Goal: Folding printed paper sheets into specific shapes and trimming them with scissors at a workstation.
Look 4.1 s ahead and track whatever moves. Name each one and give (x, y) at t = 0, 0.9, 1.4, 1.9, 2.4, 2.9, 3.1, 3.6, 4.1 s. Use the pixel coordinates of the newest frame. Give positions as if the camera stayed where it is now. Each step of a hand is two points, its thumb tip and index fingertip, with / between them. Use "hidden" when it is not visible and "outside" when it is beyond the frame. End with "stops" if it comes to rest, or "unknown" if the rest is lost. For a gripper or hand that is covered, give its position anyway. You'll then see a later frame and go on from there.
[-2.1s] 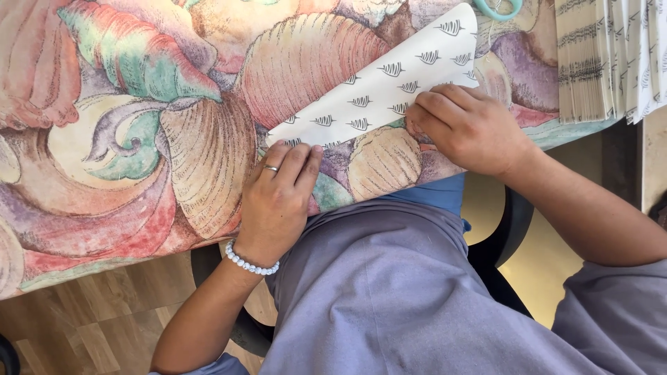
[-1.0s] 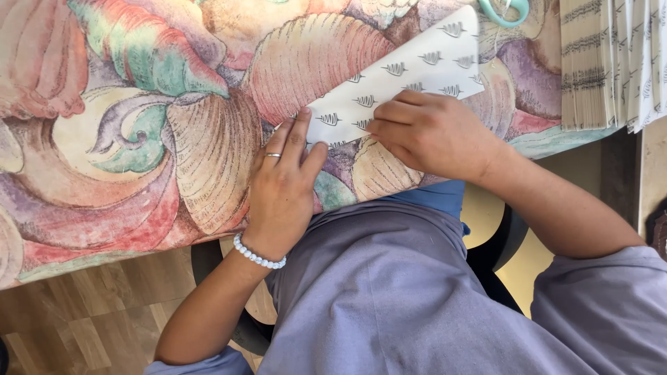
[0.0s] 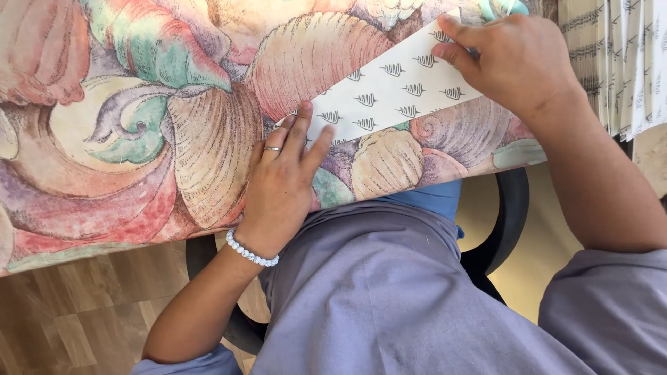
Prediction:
folded leaf-print paper wrapper: (386, 89) (389, 87) (390, 88) (377, 90) (390, 90) (386, 85) (383, 86) (390, 86) (351, 156)
left hand: (301, 171)/(332, 135) (324, 146)/(353, 132) (334, 139)/(348, 135) (342, 143)/(349, 128) (328, 168)/(333, 127) (338, 180)/(339, 139) (326, 174)/(321, 152) (332, 121)/(314, 119) (267, 193)/(271, 191)
right hand: (433, 53)/(439, 29) (447, 113)/(435, 109) (446, 112)/(436, 110) (370, 96)/(366, 67) (448, 22)/(462, 22) (414, 126)/(410, 125) (448, 115)/(437, 122) (422, 131)/(426, 117) (553, 93)/(542, 111)

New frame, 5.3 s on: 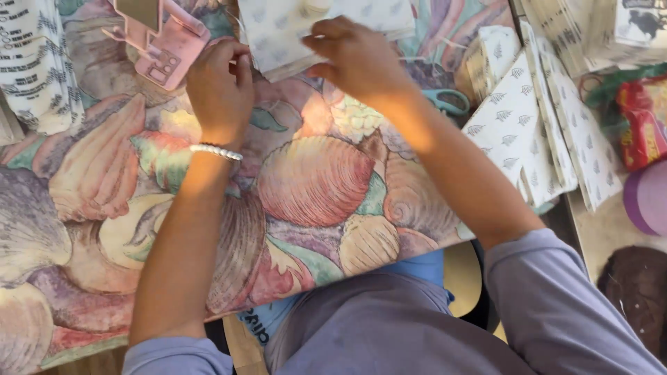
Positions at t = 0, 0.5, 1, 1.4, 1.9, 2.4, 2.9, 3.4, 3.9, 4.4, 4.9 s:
bunch of white printed paper sheets: (302, 29) (302, 29) (302, 29) (304, 14) (297, 15) (292, 20) (305, 18) (290, 35) (234, 114) (279, 156) (350, 219)
left hand: (240, 62)/(248, 58) (247, 70)/(245, 50) (274, 63)/(276, 70) (283, 57)/(267, 47) (269, 60)/(282, 70) (298, 35)/(277, 11) (206, 9)/(218, 34) (250, 54)/(244, 46) (161, 170)/(158, 152) (196, 198)/(194, 189) (274, 225)/(276, 215)
right hand: (313, 72)/(309, 42) (294, 43)/(292, 44) (312, 60)/(293, 48) (295, 48)/(293, 50) (306, 39)/(301, 24) (309, 37)/outside (337, 10)/(317, 20) (302, 26)/outside (311, 54)/outside (316, 132)/(319, 81) (323, 202)/(313, 167)

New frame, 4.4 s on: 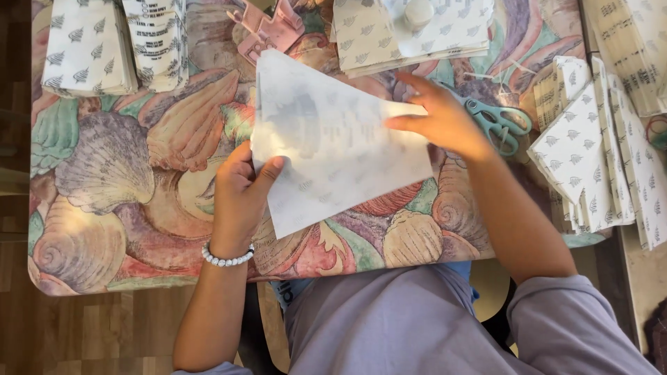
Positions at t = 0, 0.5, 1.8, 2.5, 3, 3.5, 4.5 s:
bunch of white printed paper sheets: (333, 146) (392, 214) (420, 237) (393, 209) (373, 210) (367, 207) (349, 208)
left hand: (277, 157)/(276, 149) (339, 194)/(340, 186) (356, 188)/(362, 174) (370, 179)/(361, 168) (370, 167)/(364, 162) (373, 171)/(359, 159) (327, 180)/(328, 180)
right hand: (387, 120)/(396, 76) (386, 181)/(379, 150) (448, 173)/(450, 182) (427, 187)/(422, 186) (436, 189)/(433, 199) (437, 190)/(430, 202) (502, 139)/(498, 110)

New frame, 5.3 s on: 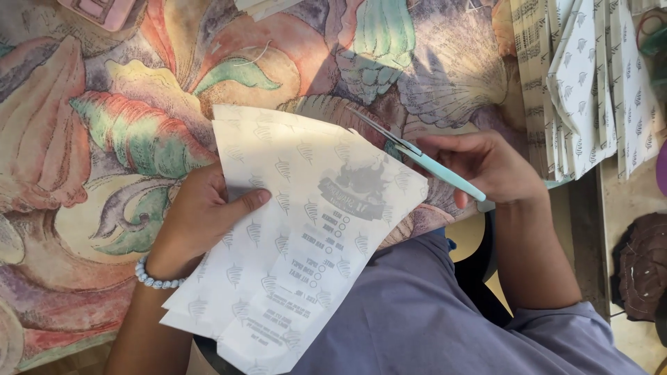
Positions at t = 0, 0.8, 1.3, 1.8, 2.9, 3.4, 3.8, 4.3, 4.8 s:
bunch of white printed paper sheets: (297, 229) (303, 232) (306, 235) (305, 236) (310, 236) (308, 237) (307, 238) (306, 226) (310, 217)
teal-handled scissors: (419, 156) (423, 168) (423, 168) (423, 166) (424, 168) (424, 168) (424, 168) (454, 66) (440, 111)
right hand: (458, 207)/(419, 139) (440, 213)/(405, 147) (432, 206)/(403, 149) (437, 206)/(408, 148) (441, 207)/(412, 154) (440, 206)/(413, 155) (438, 205)/(413, 155) (451, 98)/(466, 63) (461, 143)/(461, 93)

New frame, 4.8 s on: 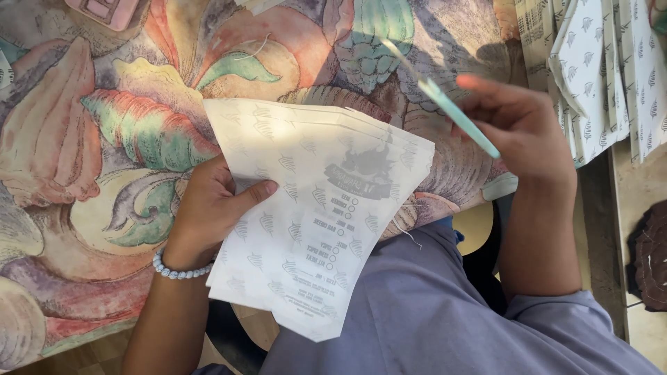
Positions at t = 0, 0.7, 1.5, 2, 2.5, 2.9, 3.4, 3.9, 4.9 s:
bunch of white printed paper sheets: (313, 208) (312, 215) (315, 217) (315, 219) (316, 211) (316, 215) (311, 222) (316, 176) (353, 180)
teal-handled scissors: (440, 99) (432, 145) (431, 146) (430, 147) (430, 147) (429, 148) (430, 133) (468, 41) (509, 158)
left hand: (274, 186)/(274, 168) (278, 193)/(277, 174) (279, 193)/(278, 178) (279, 194)/(276, 179) (279, 194)/(280, 177) (280, 194)/(280, 177) (278, 193)/(278, 173) (280, 177)/(275, 158) (291, 183)/(288, 172)
right hand: (462, 131)/(460, 80) (457, 178)/(432, 132) (451, 176)/(431, 138) (453, 179)/(433, 141) (453, 178)/(434, 141) (453, 179)/(435, 140) (451, 166)/(439, 124) (471, 118)/(453, 73) (374, 132)/(316, 82)

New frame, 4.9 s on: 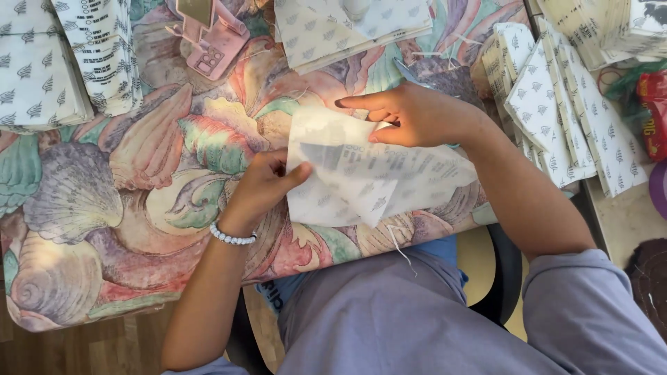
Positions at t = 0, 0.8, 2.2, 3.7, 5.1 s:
bunch of white printed paper sheets: (360, 172) (346, 147) (351, 124) (343, 119) (347, 117)
left hand: (315, 166)/(313, 167) (286, 145)/(286, 152) (270, 162)/(279, 154) (267, 153)/(280, 154) (268, 145)/(274, 137)
right hand: (376, 137)/(338, 101) (409, 119)/(402, 78) (411, 139)/(438, 99) (396, 110)/(422, 58) (399, 113)/(416, 85)

